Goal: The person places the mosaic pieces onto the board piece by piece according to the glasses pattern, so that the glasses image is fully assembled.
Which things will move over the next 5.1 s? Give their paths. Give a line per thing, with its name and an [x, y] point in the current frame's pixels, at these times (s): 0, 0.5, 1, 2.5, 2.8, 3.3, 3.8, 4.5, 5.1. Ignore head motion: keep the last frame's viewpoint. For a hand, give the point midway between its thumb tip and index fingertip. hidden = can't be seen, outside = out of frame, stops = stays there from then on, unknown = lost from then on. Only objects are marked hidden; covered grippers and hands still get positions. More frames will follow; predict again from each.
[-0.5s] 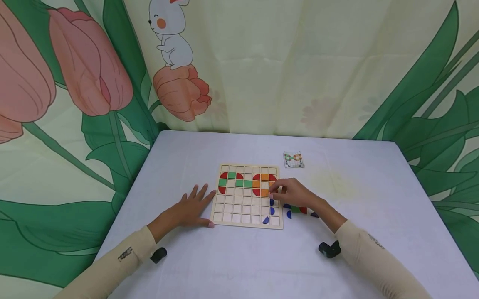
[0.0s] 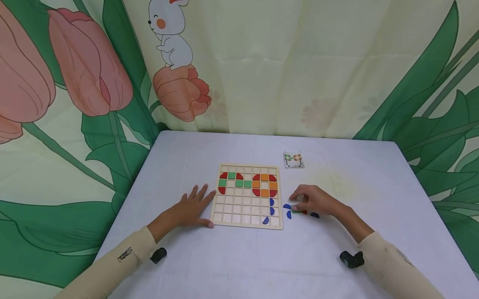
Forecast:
green square tile: [294, 209] [295, 207] [295, 204] [243, 193] [237, 190] [229, 191] stops
right hand: [293, 205] [296, 209] [294, 206] [245, 196] [238, 193] [230, 193] [231, 193] [260, 190] [298, 207]

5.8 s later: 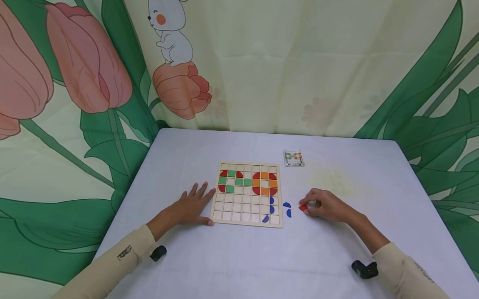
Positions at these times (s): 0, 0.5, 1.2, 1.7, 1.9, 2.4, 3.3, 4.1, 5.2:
red quarter-circle tile: [303, 208] [303, 208] [299, 204] [282, 195] [274, 194] [256, 190] [239, 188] stops
right hand: [305, 210] [306, 210] [301, 208] [280, 199] [273, 197] [258, 193] [239, 189] [238, 191] [288, 194]

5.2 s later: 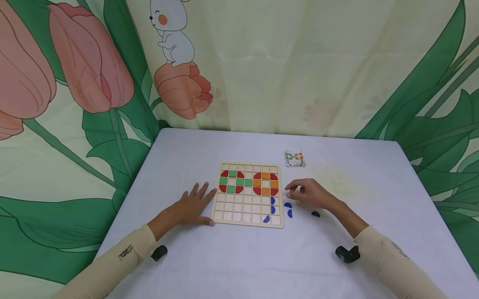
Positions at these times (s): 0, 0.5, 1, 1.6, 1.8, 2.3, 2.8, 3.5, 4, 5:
blue semicircle tile: [290, 213] [290, 213] [289, 212] [290, 212] [289, 212] [284, 203] [265, 199] [235, 197] [223, 195] [223, 196]
right hand: [289, 195] [302, 210] [292, 215] [291, 217] [291, 218] [284, 208] [265, 203] [235, 200] [222, 199] [223, 198]

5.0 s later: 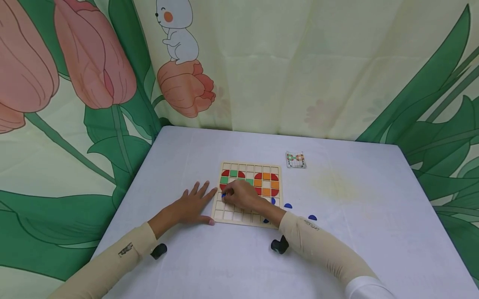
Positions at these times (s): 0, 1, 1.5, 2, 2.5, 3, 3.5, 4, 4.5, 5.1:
blue semicircle tile: [288, 205] [288, 205] [288, 205] [289, 203] [287, 202] [285, 203] [286, 201] [270, 196] [250, 199] [229, 200]
right hand: [224, 198] [279, 200] [291, 206] [292, 201] [291, 206] [287, 206] [288, 203] [271, 200] [249, 201] [228, 205]

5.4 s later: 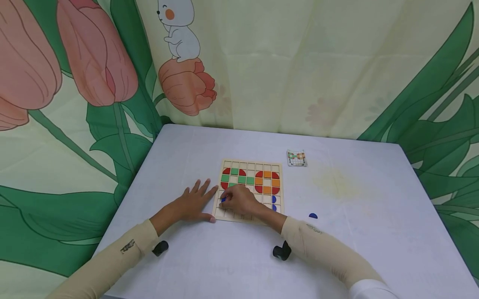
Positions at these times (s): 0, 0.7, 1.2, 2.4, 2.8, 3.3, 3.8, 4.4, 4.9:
right hand: [222, 204] [222, 204] [224, 203] [308, 209] [311, 213] [312, 217] stops

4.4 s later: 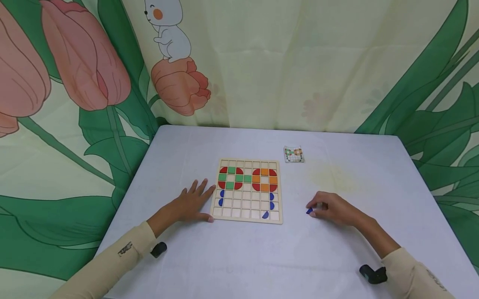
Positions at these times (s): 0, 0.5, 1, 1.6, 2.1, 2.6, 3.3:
blue semicircle tile: [309, 211] [309, 209] [307, 204] [288, 200] [263, 198] [235, 206] [226, 210]
right hand: [312, 214] [313, 214] [309, 207] [289, 203] [266, 201] [238, 208] [228, 213]

